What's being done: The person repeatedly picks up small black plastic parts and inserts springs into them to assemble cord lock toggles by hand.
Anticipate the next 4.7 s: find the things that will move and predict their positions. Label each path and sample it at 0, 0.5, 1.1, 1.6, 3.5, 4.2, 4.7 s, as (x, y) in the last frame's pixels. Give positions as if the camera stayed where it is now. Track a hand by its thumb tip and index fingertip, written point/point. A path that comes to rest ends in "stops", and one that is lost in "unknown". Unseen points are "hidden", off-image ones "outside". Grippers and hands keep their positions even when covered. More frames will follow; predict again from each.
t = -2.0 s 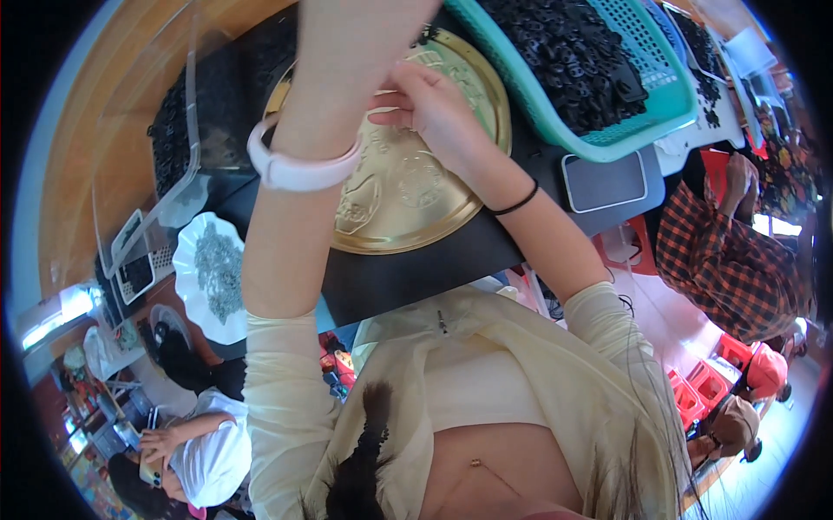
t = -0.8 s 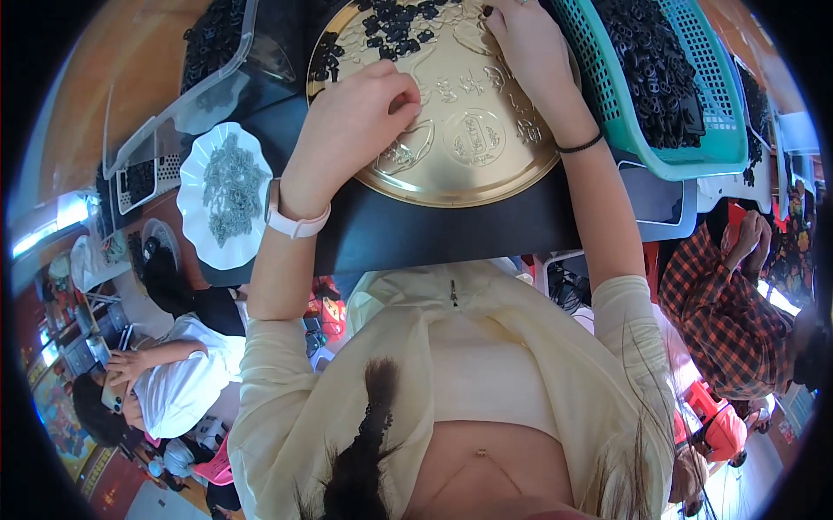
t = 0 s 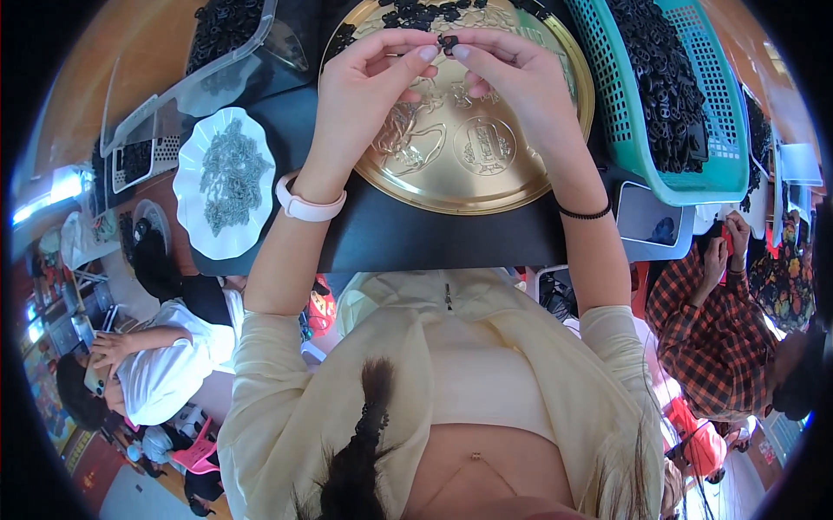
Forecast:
black rectangular toggle plunger: (448, 44) (442, 57) (481, 47) (501, 43) (517, 39) (525, 40) (464, 93)
handful of black plastic parts: hidden hidden hidden hidden outside (438, 15) (446, 7)
left hand: (429, 53)/(434, 40) (432, 71)/(431, 58) (413, 5)/outside outside outside (474, 19)/(468, 5) (450, 4)/(452, 1)
right hand: (462, 53)/(451, 38) (456, 69)/(448, 53) (488, 49)/(476, 46) (510, 47)/(500, 41) (527, 44)/(517, 38) (533, 44)/(523, 38) (476, 85)/(465, 84)

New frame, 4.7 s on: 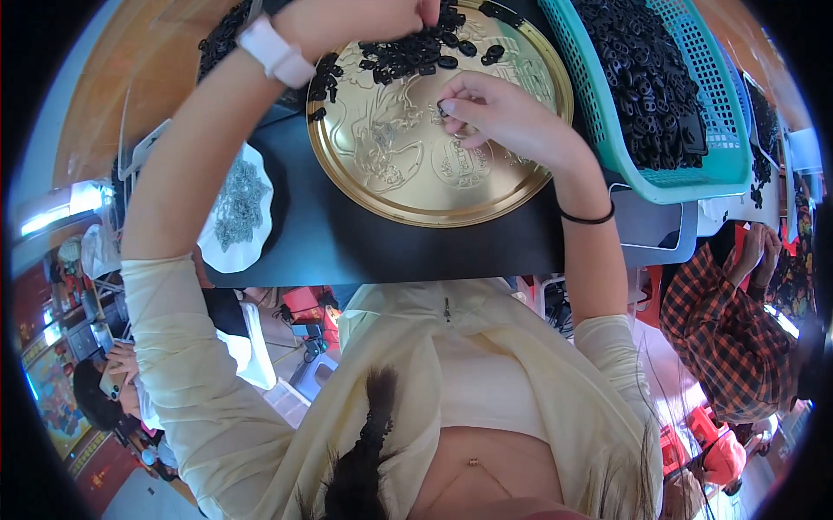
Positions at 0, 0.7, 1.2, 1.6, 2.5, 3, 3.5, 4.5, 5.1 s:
black rectangular toggle plunger: (442, 108) (487, 29) (473, 34) (440, 39) (435, 52) (439, 69) hidden hidden hidden
black oval toggle housing: (448, 61) (436, 59) (421, 72) (419, 48) (416, 50) (426, 69) (393, 90) (448, 84) (465, 118)
left hand: (419, 24)/(424, 20) (457, 58)/(458, 46) (424, 84)/(432, 60) (398, 64)/(408, 45) (398, 65)/(407, 46) (407, 79)/(414, 60) (382, 93)/(395, 77) (365, 87)/(377, 71) (380, 99)/(386, 86)
right hand: (452, 99)/(445, 99) (495, 34)/(487, 25) (483, 41)/(477, 31) (451, 62)/(450, 41) (447, 71)/(447, 51) (439, 85)/(430, 56) (412, 97)/(391, 80) (472, 97)/(473, 71) (462, 129)/(467, 116)

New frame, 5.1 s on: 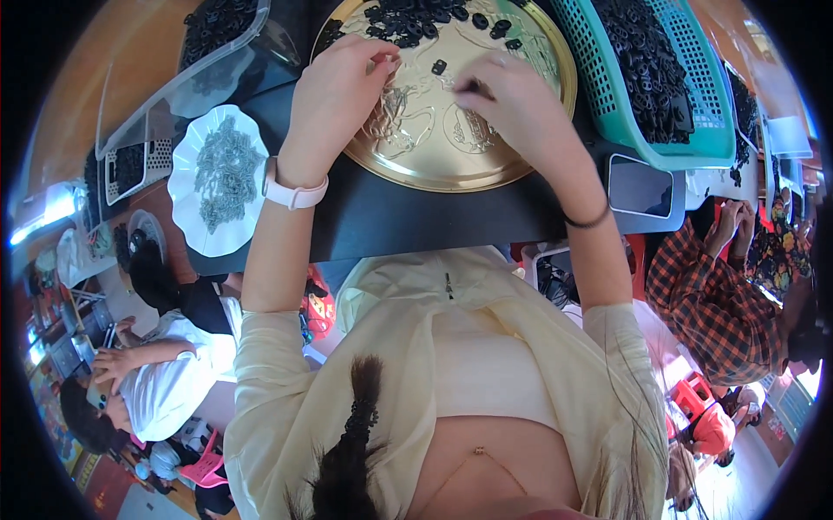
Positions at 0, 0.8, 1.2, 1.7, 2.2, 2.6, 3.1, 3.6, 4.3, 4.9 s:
black rectangular toggle plunger: (439, 66) (439, 66) (439, 66) (427, 67) (430, 65) (428, 72) (434, 69) (440, 70) (454, 42) (461, 36)
black oval toggle housing: hidden hidden hidden hidden hidden hidden hidden hidden (394, 27) (424, 35)
left hand: (385, 65)/(389, 53) (394, 94)/(390, 83) (375, 86)/(371, 77) (391, 63)/(391, 45) (422, 61)/(413, 54) (421, 66)/(410, 58) (423, 65)/(413, 52) (425, 66)/(406, 61) (407, 38)/(406, 13) (425, 46)/(428, 29)
right hand: (469, 97)/(473, 85) (579, 89)/(585, 69) (491, 46)/(487, 28) (441, 69)/(439, 65) (435, 59)/(453, 35) (438, 69)/(451, 46) (447, 59)/(467, 61) (448, 60)/(470, 58) (466, 47)/(466, 27) (465, 50)/(462, 27)

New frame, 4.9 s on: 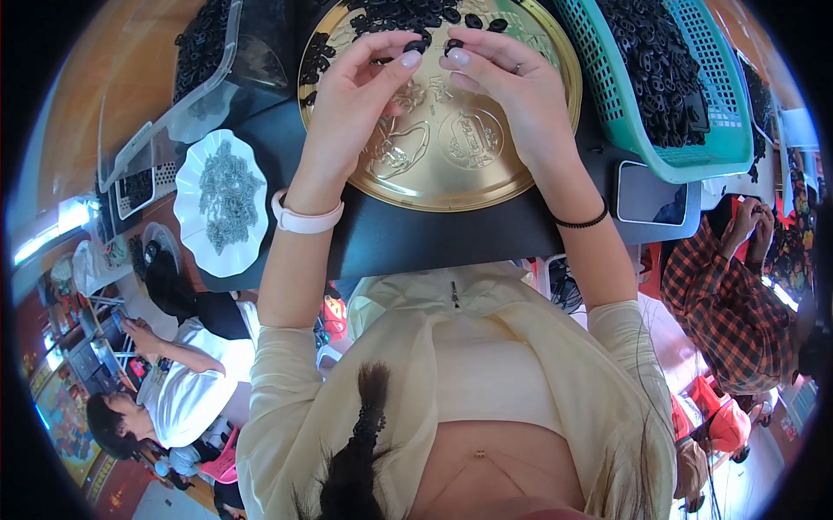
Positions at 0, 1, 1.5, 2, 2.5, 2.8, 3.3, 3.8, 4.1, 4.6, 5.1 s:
black rectangular toggle plunger: (453, 47) (444, 59) (445, 73) hidden hidden hidden hidden hidden hidden hidden hidden
black oval toggle housing: (414, 48) (429, 59) (435, 76) (510, 28) hidden hidden hidden hidden hidden hidden hidden
black rectangular toggle plunger: (512, 45) (512, 45) (512, 45) (512, 45) (512, 45) (509, 44) (445, 52) (447, 51) (448, 54) (451, 82) (466, 58)
left hand: (415, 61)/(418, 40) (420, 69)/(421, 46) (418, 80)/(433, 61) (427, 52)/(421, 21) (460, 119)/(456, 109) (448, 91)/(442, 78) (428, 63)/(431, 51) (427, 62)/(434, 53) (427, 61)/(436, 54) (438, 89)/(439, 81) (413, 43)/(425, 22)
right hand: (458, 62)/(454, 35) (454, 68)/(447, 52) (442, 81)/(413, 51) (587, 39)/outside (538, 55)/(531, 32) (522, 51)/(520, 37) (454, 62)/(454, 60) (454, 63)/(451, 60) (455, 66)/(450, 63) (457, 93)/(456, 92) (475, 66)/(473, 60)

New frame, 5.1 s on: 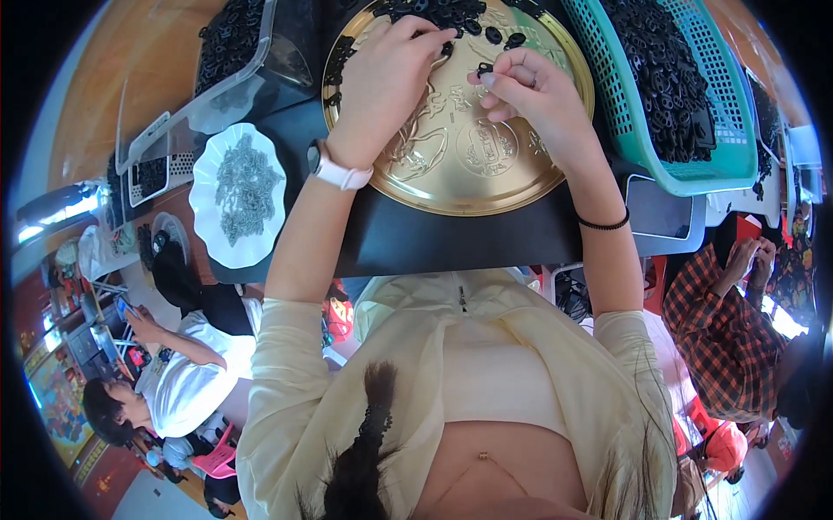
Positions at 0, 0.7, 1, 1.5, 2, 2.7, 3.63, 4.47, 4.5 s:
black oval toggle housing: (446, 48) (445, 54) (447, 57) (452, 65) (455, 72) (478, 63) hidden hidden hidden
black rectangular toggle plunger: hidden hidden hidden hidden hidden hidden (395, 65) (446, 73) (447, 74)
left hand: (434, 53)/(446, 33) (430, 64)/(437, 45) (435, 69)/(440, 56) (438, 69)/(444, 51) (441, 74)/(448, 56) (453, 61)/(457, 44) (393, 73)/(394, 56) (435, 77)/(441, 70) (436, 78)/(441, 71)
right hand: (493, 78)/(491, 72) (493, 67)/(477, 50) (490, 69)/(478, 52) (490, 71)/(478, 53) (479, 77)/(462, 56) (493, 68)/(471, 49) (460, 117)/(459, 117) (474, 77)/(482, 75) (473, 77)/(482, 75)

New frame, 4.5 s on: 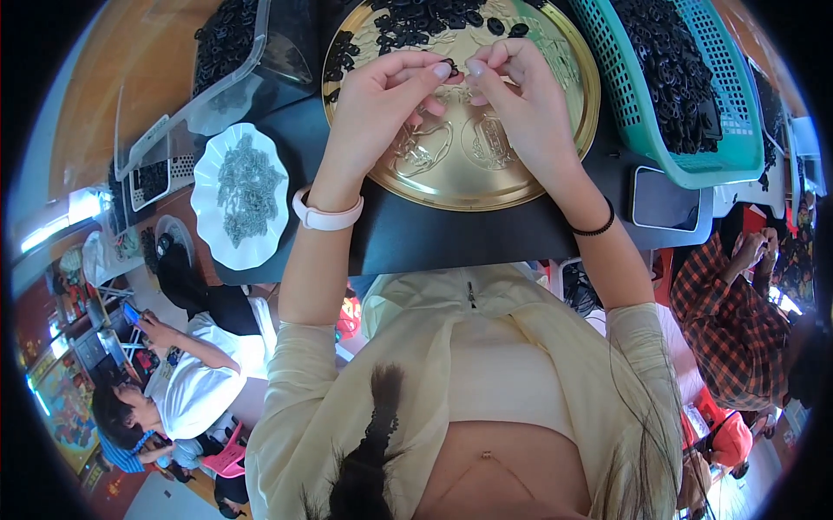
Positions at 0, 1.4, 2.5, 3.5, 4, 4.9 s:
black rectangular toggle plunger: (448, 66) (455, 56) (458, 59) (466, 67) (471, 72) (472, 58)
black oval toggle housing: (518, 30) (526, 36) (474, 71) (470, 54) (471, 56) (460, 54)
left hand: (437, 71)/(442, 63) (446, 59)/(450, 50) (452, 66)/(458, 47) (473, 78)/(467, 40) (467, 90)/(459, 45) (449, 73)/(454, 33)
right hand: (475, 69)/(484, 66) (539, 33)/(525, 7) (485, 68)/(486, 42) (492, 53)/(472, 45) (486, 84)/(473, 45) (486, 77)/(483, 46)

